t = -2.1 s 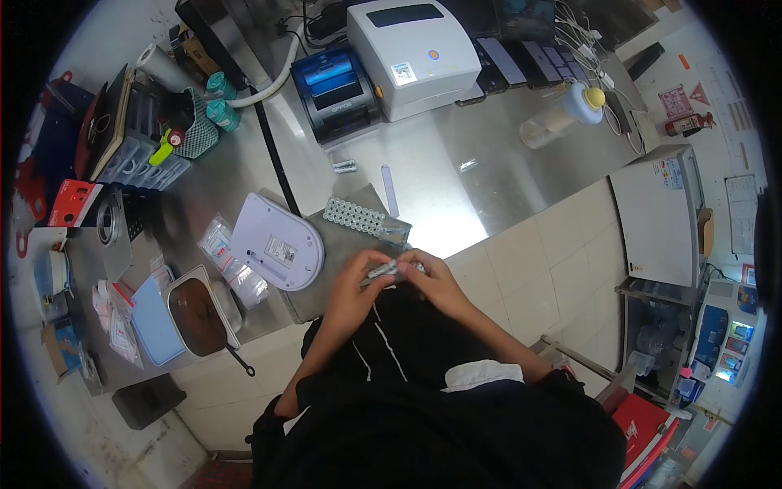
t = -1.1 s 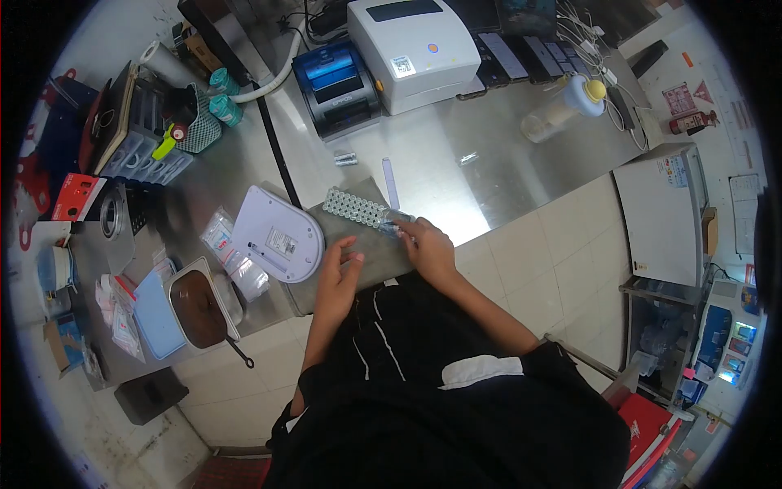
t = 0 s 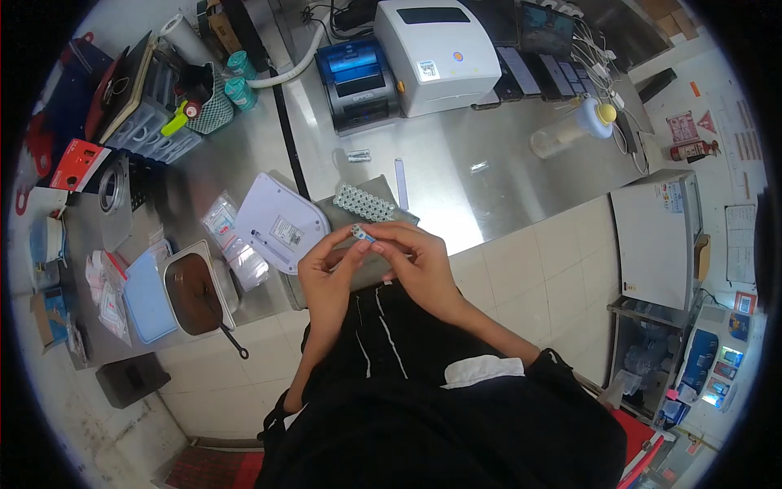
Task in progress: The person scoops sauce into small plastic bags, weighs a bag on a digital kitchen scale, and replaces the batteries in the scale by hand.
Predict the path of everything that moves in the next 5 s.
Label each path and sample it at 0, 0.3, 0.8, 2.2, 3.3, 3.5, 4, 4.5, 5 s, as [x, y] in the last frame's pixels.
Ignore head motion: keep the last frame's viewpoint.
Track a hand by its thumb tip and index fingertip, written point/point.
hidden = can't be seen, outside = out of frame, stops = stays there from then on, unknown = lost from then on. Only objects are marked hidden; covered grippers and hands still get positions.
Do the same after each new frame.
silver AA battery: [360, 232] [355, 234] [385, 223] [333, 230] [325, 234] [316, 241] [279, 264] [251, 268] [234, 256]
silver AA battery: [367, 236] [365, 233] [374, 234] [334, 241] [345, 257] [339, 259] [308, 260] [281, 297] [282, 296]
clear plastic battery wrapper: [363, 233] [361, 233] [367, 231] [355, 265] [399, 267] [432, 185] [424, 184] stops
left hand: [363, 244]/[354, 225] [362, 242]/[349, 222] [360, 241]/[358, 227] [316, 232]/[308, 218] [321, 238]/[330, 222] [319, 240]/[325, 219] [314, 260]/[294, 230] [286, 294]/[291, 280] [287, 285]/[278, 280]
right hand: [377, 248]/[368, 224] [373, 248]/[367, 227] [386, 230]/[383, 213] [379, 278]/[378, 274] [393, 256]/[389, 254] [430, 182]/[431, 178] [324, 254]/[314, 245] [294, 241]/[290, 241] [272, 241]/[271, 235]

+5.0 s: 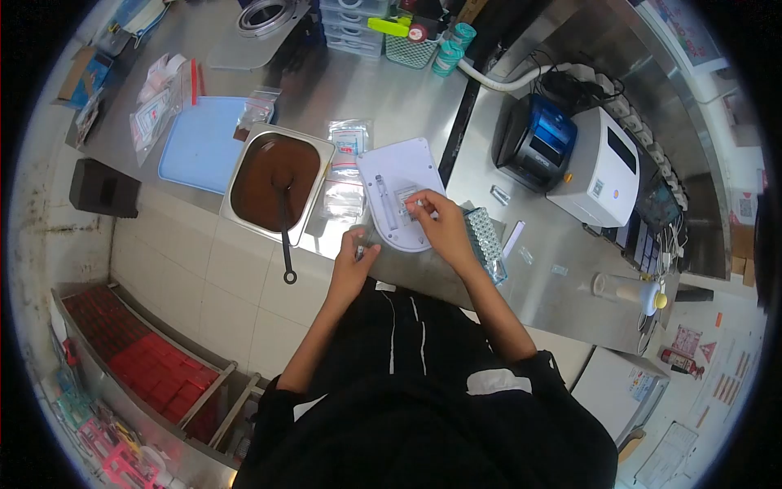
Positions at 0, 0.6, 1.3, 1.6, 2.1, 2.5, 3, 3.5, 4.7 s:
silver AA battery: [418, 204] [402, 206] [396, 209] [390, 215] stops
silver AA battery: [360, 251] [375, 242] [368, 239] [371, 239] [371, 239] [369, 238] [372, 235] hidden [383, 247]
left hand: [377, 247]/[366, 234] [397, 241]/[377, 223] [377, 240]/[376, 228] [384, 240]/[379, 229] [384, 239]/[378, 230] [382, 239]/[378, 230] [383, 233]/[380, 229] [386, 209]/[390, 230] [376, 236]/[386, 217]
right hand: [411, 207]/[413, 201] [397, 207]/[399, 196] [395, 209]/[399, 201] [389, 212]/[392, 203] [386, 218]/[388, 206] [391, 217]/[394, 207] [418, 227]/[422, 205] [431, 217]/[449, 193] [393, 270]/[395, 249]

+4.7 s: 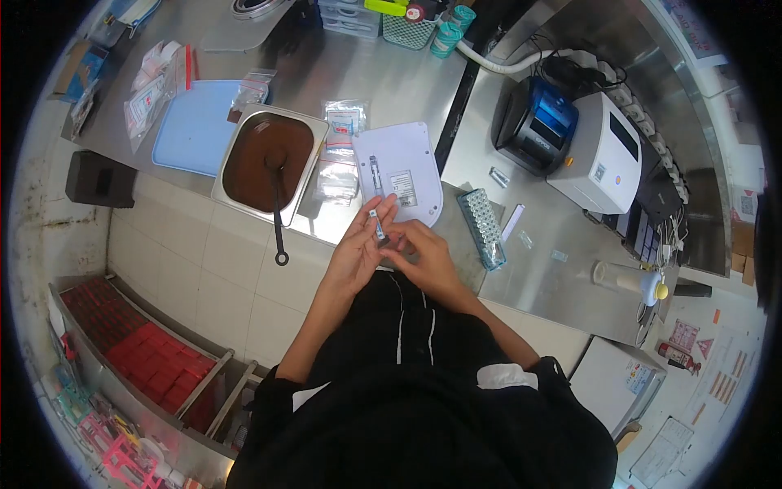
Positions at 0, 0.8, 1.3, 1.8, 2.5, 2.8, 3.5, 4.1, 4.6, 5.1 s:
silver AA battery: [379, 187] [379, 187] [379, 187] [379, 187] [380, 191] [382, 198] [383, 205] [377, 185] [376, 174] [376, 174]
silver AA battery: [378, 226] [393, 221] [397, 218] [401, 215] [429, 200] [435, 203] [442, 207] [442, 208] [427, 203] [381, 200]
left hand: [371, 215]/[381, 197] [360, 228]/[364, 216] [364, 220]/[362, 207] [368, 215]/[359, 191] [387, 208]/[375, 179] [390, 217]/[378, 186] [390, 214]/[387, 200] [382, 217]/[381, 203] [371, 215]/[361, 186] [368, 222]/[362, 202]
right hand: [388, 250]/[390, 228] [390, 224]/[393, 216] [383, 214]/[388, 211] [394, 211]/[395, 205] [444, 199]/[443, 193] [450, 198]/[445, 192] [459, 204]/[453, 198] [458, 205]/[453, 200] [431, 195]/[427, 189] [380, 203]/[384, 197]

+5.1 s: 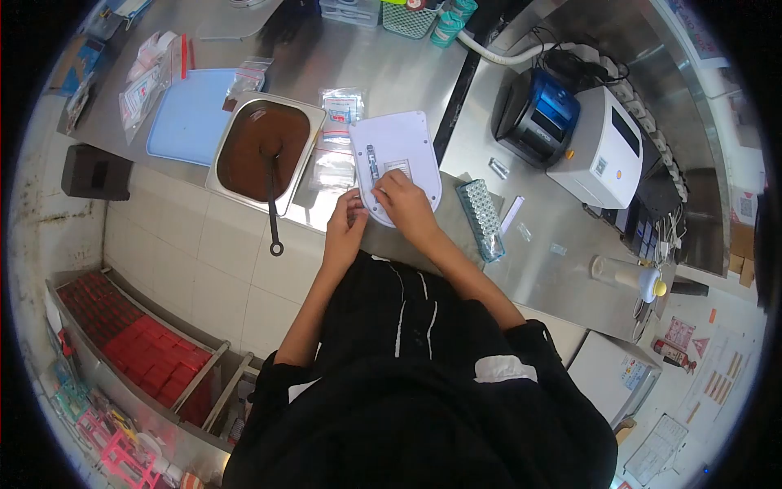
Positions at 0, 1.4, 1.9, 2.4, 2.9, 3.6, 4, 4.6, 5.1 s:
white digital kitchen scale: [396, 165] [396, 166] [394, 166] [396, 167] [397, 168] [398, 168] [397, 167] [395, 167] [415, 156]
silver AA battery: [373, 164] [373, 164] [373, 164] [373, 164] [373, 164] [373, 164] [373, 164] [373, 164] [388, 153]
left hand: [365, 212]/[359, 191] [380, 204]/[364, 187] [372, 201]/[362, 186] [370, 194]/[361, 184] [371, 196]/[365, 185] [371, 200]/[362, 187] [375, 200]/[363, 186] [369, 198]/[355, 183] [381, 192]/[369, 164]
right hand: [377, 192]/[382, 186] [413, 184]/[435, 157] [386, 201]/[383, 182] [384, 204]/[382, 196] [385, 195]/[388, 187] [385, 198]/[382, 192] [384, 202]/[377, 185] [414, 149]/[424, 128] [439, 159]/[451, 146]

